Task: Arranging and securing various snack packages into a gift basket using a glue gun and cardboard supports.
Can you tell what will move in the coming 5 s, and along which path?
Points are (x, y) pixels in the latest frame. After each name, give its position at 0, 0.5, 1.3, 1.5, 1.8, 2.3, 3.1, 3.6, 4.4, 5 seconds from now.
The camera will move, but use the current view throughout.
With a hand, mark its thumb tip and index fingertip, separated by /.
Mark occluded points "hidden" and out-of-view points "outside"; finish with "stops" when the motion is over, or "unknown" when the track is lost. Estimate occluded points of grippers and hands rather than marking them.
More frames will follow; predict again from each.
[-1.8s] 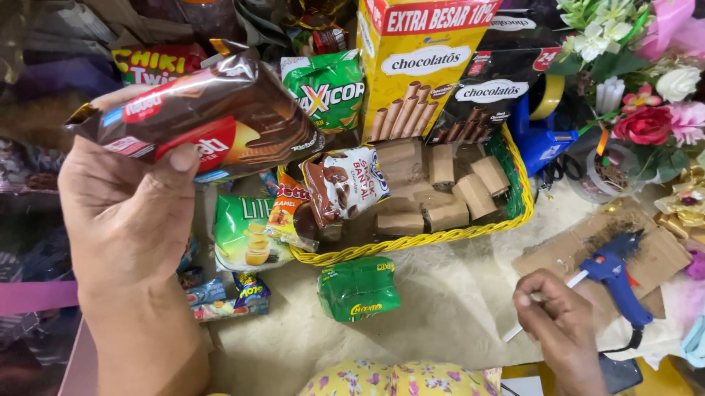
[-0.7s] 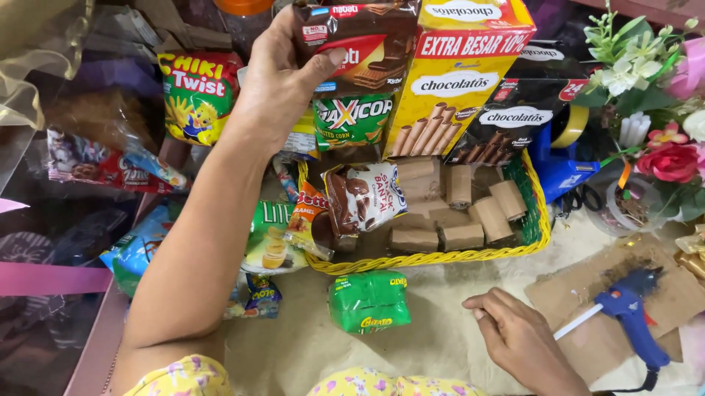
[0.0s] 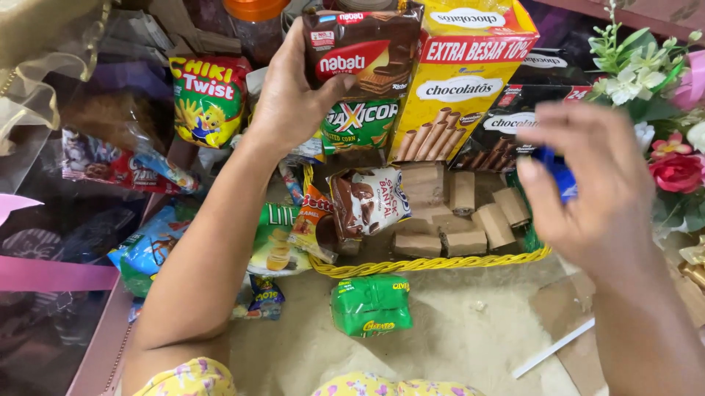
brown Nabati wafer pack: (361, 55) (360, 53) (361, 53) (362, 51) (361, 53) (361, 53) (361, 56) (365, 59) (304, 83) (385, 241)
left hand: (356, 77)/(340, 30) (353, 72)/(332, 25) (355, 74)/(325, 34) (354, 78)/(326, 30) (351, 72)/(330, 34) (342, 74)/(325, 36) (345, 77)/(325, 35) (337, 76)/(329, 40) (277, 116)/(267, 78) (350, 264)/(338, 226)
right hand: (525, 157)/(524, 129) (482, 86)/(489, 29) (483, 91)/(492, 31) (488, 92)/(499, 24) (516, 122)/(532, 54) (584, 212)/(608, 151) (559, 249)/(557, 194) (455, 252)/(436, 208) (402, 242)/(386, 204) (419, 253)/(407, 228)

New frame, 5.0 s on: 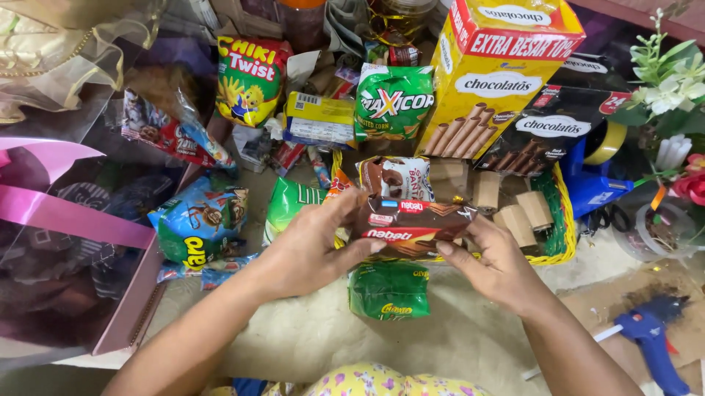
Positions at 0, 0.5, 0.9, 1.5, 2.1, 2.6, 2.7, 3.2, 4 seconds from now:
brown Nabati wafer pack: (410, 229) (474, 198) (457, 205) (449, 208) (381, 180) (316, 123) (298, 117) (309, 156) (309, 156)
orange Better caramel biscuit packet: (339, 185) (341, 194) (343, 190) (276, 149) (258, 114) (259, 145) (249, 138) (246, 141) hidden
white Gery Snack Bantal bag: (394, 179) (394, 179) (394, 179) (394, 179) (394, 179) (394, 179) (394, 179) (394, 179) (272, 121)
left hand: (378, 245)/(368, 208) (345, 210)/(331, 173) (348, 218)/(338, 174) (273, 164)/(269, 127) (244, 130)/(226, 82) (262, 169)/(240, 140) (278, 182)/(255, 169) (328, 198)/(301, 159) (281, 135)/(232, 89)
right hand: (442, 244)/(432, 220) (500, 224)/(498, 202) (487, 226)/(482, 203) (481, 226)/(475, 203) (417, 196)/(407, 159) (341, 141)/(347, 118) (325, 139)/(327, 116) (430, 167)/(436, 172) (544, 190)/(528, 155)

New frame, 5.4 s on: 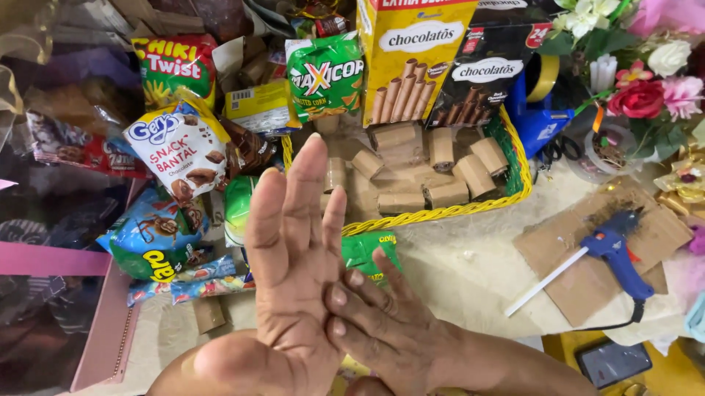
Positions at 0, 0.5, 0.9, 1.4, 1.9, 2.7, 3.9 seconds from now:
yellow Walens Waffle Deluxe pack: (260, 108) (260, 108) (260, 108) (260, 108) (260, 108) (256, 68) (319, 81)
left hand: (217, 351)/(277, 179) (220, 274)/(269, 143) (269, 143)/(254, 80) (224, 108)/(190, 53) (269, 125)/(235, 63) (246, 93)/(267, 63) (261, 94)/(248, 64)
right hand: (354, 395)/(333, 324) (420, 322)/(403, 265) (633, 256)/(645, 227) (547, 210)/(542, 177) (386, 273)/(364, 222) (382, 283)/(361, 235) (361, 110)/(366, 62)

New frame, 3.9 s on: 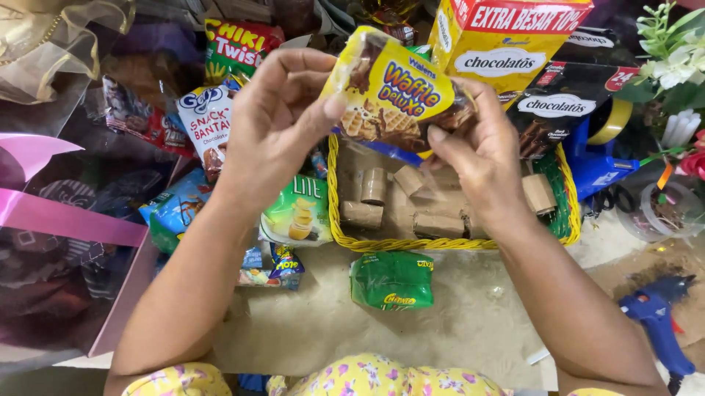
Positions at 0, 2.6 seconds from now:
yellow Walens Waffle Deluxe pack: (399, 97) (386, 10)
left hand: (345, 104)/(334, 70) (346, 26)/(342, 30)

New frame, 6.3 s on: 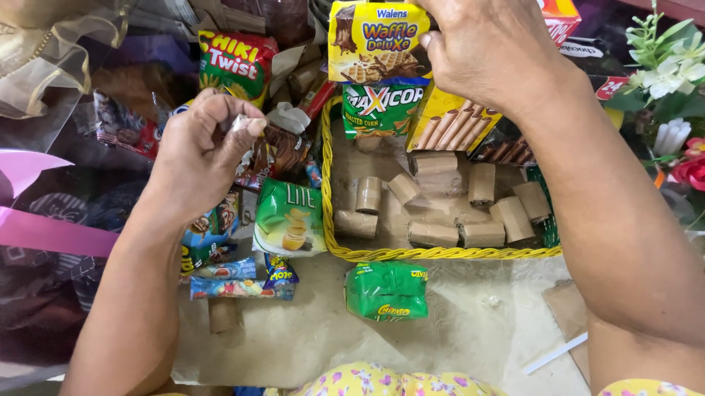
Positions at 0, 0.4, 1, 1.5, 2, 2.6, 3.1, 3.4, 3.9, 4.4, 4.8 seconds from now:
yellow Walens Waffle Deluxe pack: hidden hidden (380, 42) (380, 43) (380, 44) (380, 38) (380, 43) (382, 42) (393, 42) (395, 49) (392, 50)
left hand: (259, 122)/(257, 128) (275, 113)/(244, 148) (281, 105)/(258, 85) (279, 85)/(277, 82) (302, 119)/(305, 109) (261, 102)/(284, 77) (305, 114)/(288, 82) (358, 68)/outside (377, 78)/(355, 4) (372, 94)/(353, 5) (368, 95)/(350, 2)

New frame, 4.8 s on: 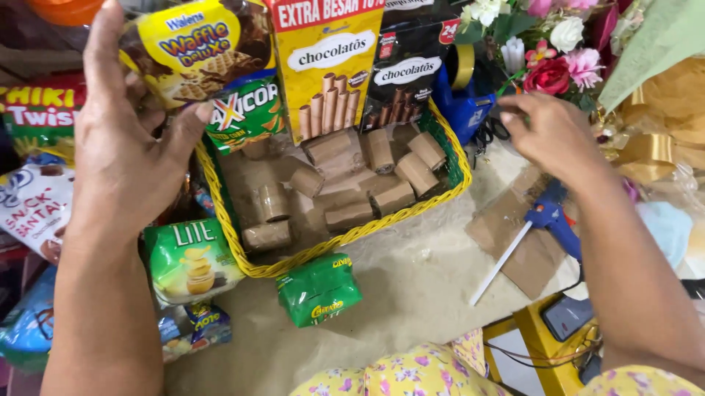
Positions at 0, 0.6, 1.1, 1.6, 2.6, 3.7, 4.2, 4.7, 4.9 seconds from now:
yellow Walens Waffle Deluxe pack: (201, 53) (203, 56) (199, 55) (199, 58) (191, 52) (107, 40) (58, 44) (54, 44) (69, 36)
left hand: (202, 106)/(115, 13) (202, 115)/(113, 11) (200, 137)/(112, 32) (200, 130)/(113, 29) (170, 93)/(112, 36) (62, 104)/(47, 52) (12, 104)/outside (8, 101)/outside (30, 97)/(9, 46)
right hand: (502, 120)/(497, 104) (467, 85)/(477, 109) (490, 84)/(489, 104) (483, 117)/(486, 126) (483, 121)/(481, 131) (281, 83)/(291, 95) (237, 68)/(177, 60) (242, 67)/(178, 49) (233, 80)/(176, 29)

